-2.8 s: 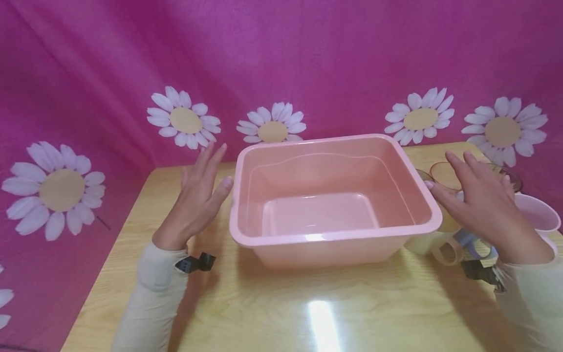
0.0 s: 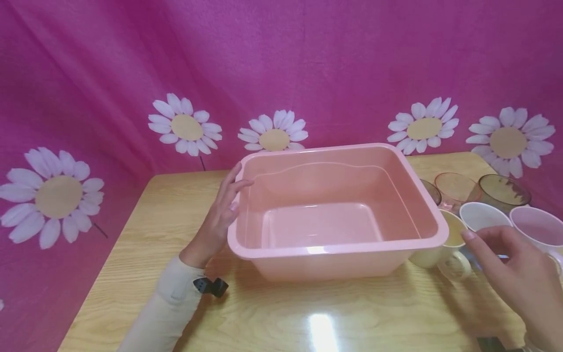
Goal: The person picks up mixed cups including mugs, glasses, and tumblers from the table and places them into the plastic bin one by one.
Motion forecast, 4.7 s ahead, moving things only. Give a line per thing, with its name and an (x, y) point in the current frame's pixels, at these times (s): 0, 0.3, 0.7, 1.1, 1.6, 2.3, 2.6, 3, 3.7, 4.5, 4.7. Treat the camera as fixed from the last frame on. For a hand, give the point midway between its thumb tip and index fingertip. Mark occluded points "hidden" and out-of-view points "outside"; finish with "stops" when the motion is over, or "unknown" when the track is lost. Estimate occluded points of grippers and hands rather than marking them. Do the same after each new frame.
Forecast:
right hand: (465, 236) (465, 243) (461, 244) (459, 247) (455, 245) (449, 249) (447, 250) (447, 252) (450, 256) stops

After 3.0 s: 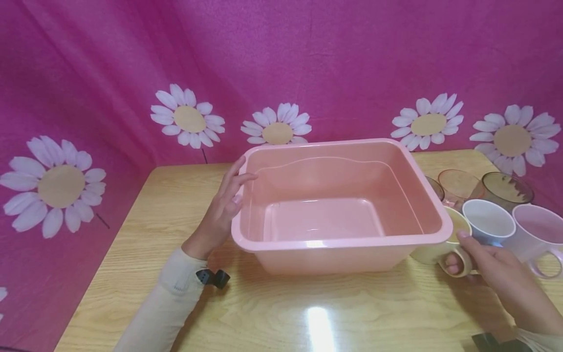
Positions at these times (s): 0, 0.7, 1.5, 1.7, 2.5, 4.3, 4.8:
pale yellow mug: (442, 240) (443, 239) (441, 245) (442, 245) hidden (460, 224) (463, 223)

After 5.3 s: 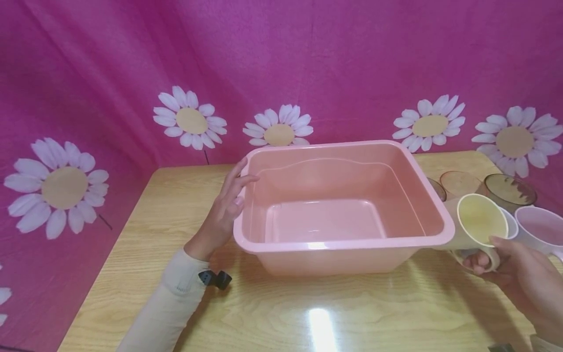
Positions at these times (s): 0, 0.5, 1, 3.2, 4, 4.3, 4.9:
pale yellow mug: (470, 223) (472, 221) (480, 219) (482, 165) (452, 144) (442, 136) (406, 125)
right hand: (484, 248) (487, 248) (498, 246) (501, 195) unknown

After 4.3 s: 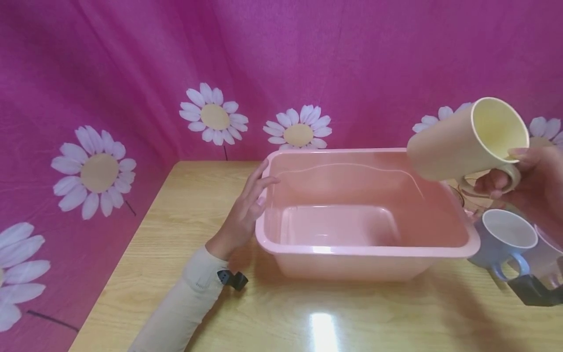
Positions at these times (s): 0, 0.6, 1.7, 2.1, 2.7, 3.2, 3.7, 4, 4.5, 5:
pale yellow mug: (465, 142) (430, 129) (365, 128) (341, 135) (314, 152) (304, 166) (301, 177) (302, 184) (303, 193) (302, 197)
right hand: (498, 165) (463, 149) (393, 137) (365, 141) (338, 153) (327, 165) (322, 175) (321, 180) (319, 189) (316, 192)

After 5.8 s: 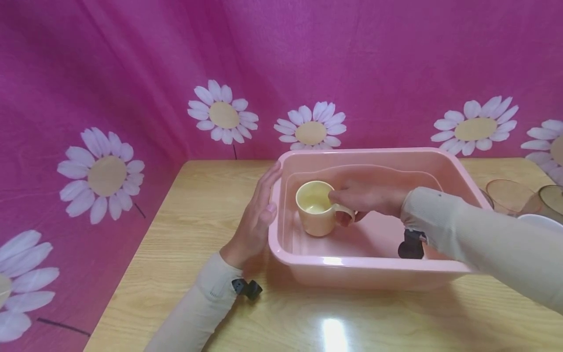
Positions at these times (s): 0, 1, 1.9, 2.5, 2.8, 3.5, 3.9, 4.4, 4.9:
right hand: (331, 203) (338, 210) (333, 212) (333, 211) stops

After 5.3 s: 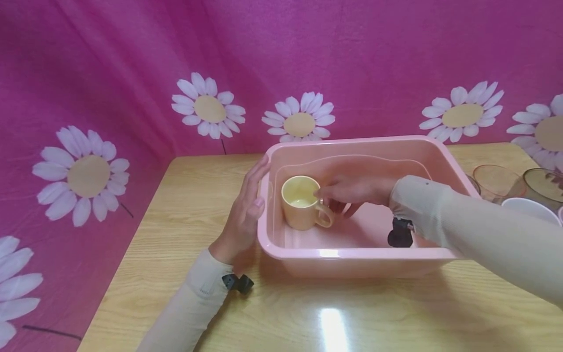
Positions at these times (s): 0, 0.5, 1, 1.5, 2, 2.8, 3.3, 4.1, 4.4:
right hand: (321, 200) (324, 191) (329, 188) (333, 180) (338, 167) (364, 153) (381, 139) (419, 134) (430, 138)

